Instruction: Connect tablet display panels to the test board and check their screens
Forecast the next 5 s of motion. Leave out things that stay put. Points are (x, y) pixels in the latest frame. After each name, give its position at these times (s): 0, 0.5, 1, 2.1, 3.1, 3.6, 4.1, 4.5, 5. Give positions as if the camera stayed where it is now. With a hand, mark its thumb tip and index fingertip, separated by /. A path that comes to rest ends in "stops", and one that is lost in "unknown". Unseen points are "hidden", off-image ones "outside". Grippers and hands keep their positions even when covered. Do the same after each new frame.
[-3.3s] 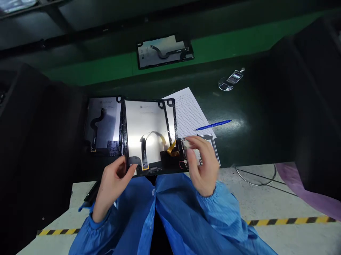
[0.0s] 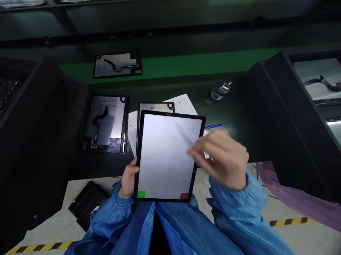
tablet display panel: (169, 157) (173, 160) (167, 157) (171, 175) (169, 168) (162, 150) (158, 152) (141, 146) (149, 126)
clear protective film: (178, 135) (174, 166) (177, 175) (155, 134) (153, 135) (165, 139) hidden hidden hidden
left hand: (138, 167)/(146, 162) (137, 171)/(140, 173) (134, 169)/(136, 166) (138, 157)/(149, 151) (138, 151)/(143, 147) (139, 150)/(146, 146) (133, 149)/(138, 148) (113, 146)/(118, 143) (131, 144)/(128, 134)
right hand: (187, 146)/(193, 155) (211, 199)/(215, 206) (222, 195)/(225, 202) (202, 114)/(179, 112) (190, 116)/(175, 112) (167, 164)/(162, 142) (201, 140)/(196, 137) (198, 141)/(194, 139) (183, 151)/(175, 146)

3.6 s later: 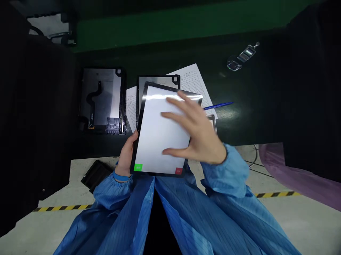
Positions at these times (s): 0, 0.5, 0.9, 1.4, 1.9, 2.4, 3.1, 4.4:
tablet display panel: (164, 131) (160, 131) (142, 126) (153, 97) (146, 140) (150, 141) (148, 131) (149, 129)
left hand: (138, 130)/(147, 127) (132, 130)/(137, 129) (111, 126)/(116, 124) (129, 124)/(125, 112) (128, 133)/(138, 126) (128, 135)/(140, 127) (124, 129)/(140, 120) (151, 153)/(153, 139)
right hand: (169, 145)/(164, 121) (209, 119)/(204, 115) (204, 121)/(200, 119) (188, 131)/(179, 125) (167, 127)/(157, 124) (168, 106)/(169, 91) (171, 134)/(168, 130) (174, 112)/(166, 109)

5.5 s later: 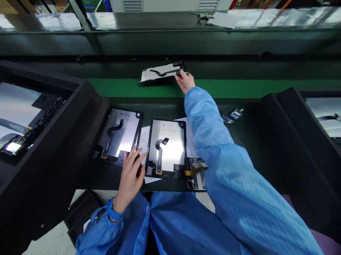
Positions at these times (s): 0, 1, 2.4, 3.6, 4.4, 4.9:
orange test ribbon cable: (193, 171) (198, 178) (170, 172) (179, 170) (179, 170) (181, 172)
left hand: (141, 164)/(147, 153) (172, 154)/(169, 158) (162, 160)/(159, 167) (167, 167)/(166, 174) (168, 168)/(169, 170) (169, 169)/(169, 173)
right hand: (178, 69)/(178, 71) (195, 184)/(196, 179) (171, 173)/(169, 172) (177, 167)/(176, 171) (176, 167)/(176, 170) (176, 170)/(175, 173)

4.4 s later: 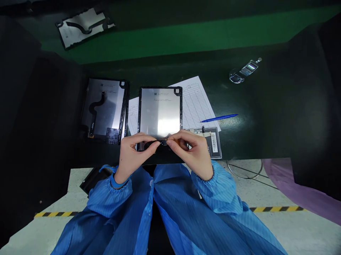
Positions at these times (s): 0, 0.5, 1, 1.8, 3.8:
tablet display panel: (160, 117) (160, 117) (160, 117) (159, 124) (152, 124)
left hand: (158, 142)/(158, 144) (159, 143)/(158, 147) (150, 137)/(155, 131) (138, 132)/(145, 130) (120, 128)/(132, 116)
right hand: (167, 140)/(166, 143) (166, 143)/(165, 147) (172, 135)/(171, 138) (185, 130)/(184, 118) (200, 139)/(202, 116)

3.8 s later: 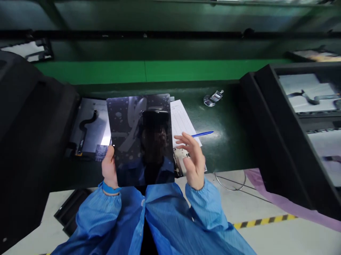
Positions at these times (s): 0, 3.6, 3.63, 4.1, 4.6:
tablet display panel: (141, 140) (155, 151) (155, 151) (160, 159) (163, 160)
clear protective film: hidden (132, 126) (138, 120) (142, 119) (141, 120)
left hand: (110, 144)/(123, 133) (128, 149)/(135, 140) (127, 149)/(135, 139) (124, 152)/(117, 140) (127, 145)/(133, 134)
right hand: (182, 154)/(183, 135) (167, 125)/(164, 96) (169, 124)/(165, 96) (182, 99)/(168, 93) (181, 100)/(167, 95)

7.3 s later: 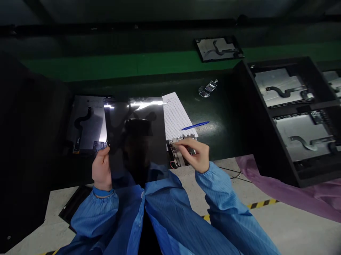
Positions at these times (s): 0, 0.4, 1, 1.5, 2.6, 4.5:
tablet display panel: hidden (141, 188) (140, 168) (134, 164) (139, 159) hidden
orange test ribbon cable: hidden hidden hidden (164, 148) hidden (146, 159)
right hand: (178, 145)/(173, 144) (167, 142)/(159, 140) (155, 143)/(149, 140) (164, 130)/(160, 127) (148, 158)/(151, 161) unknown

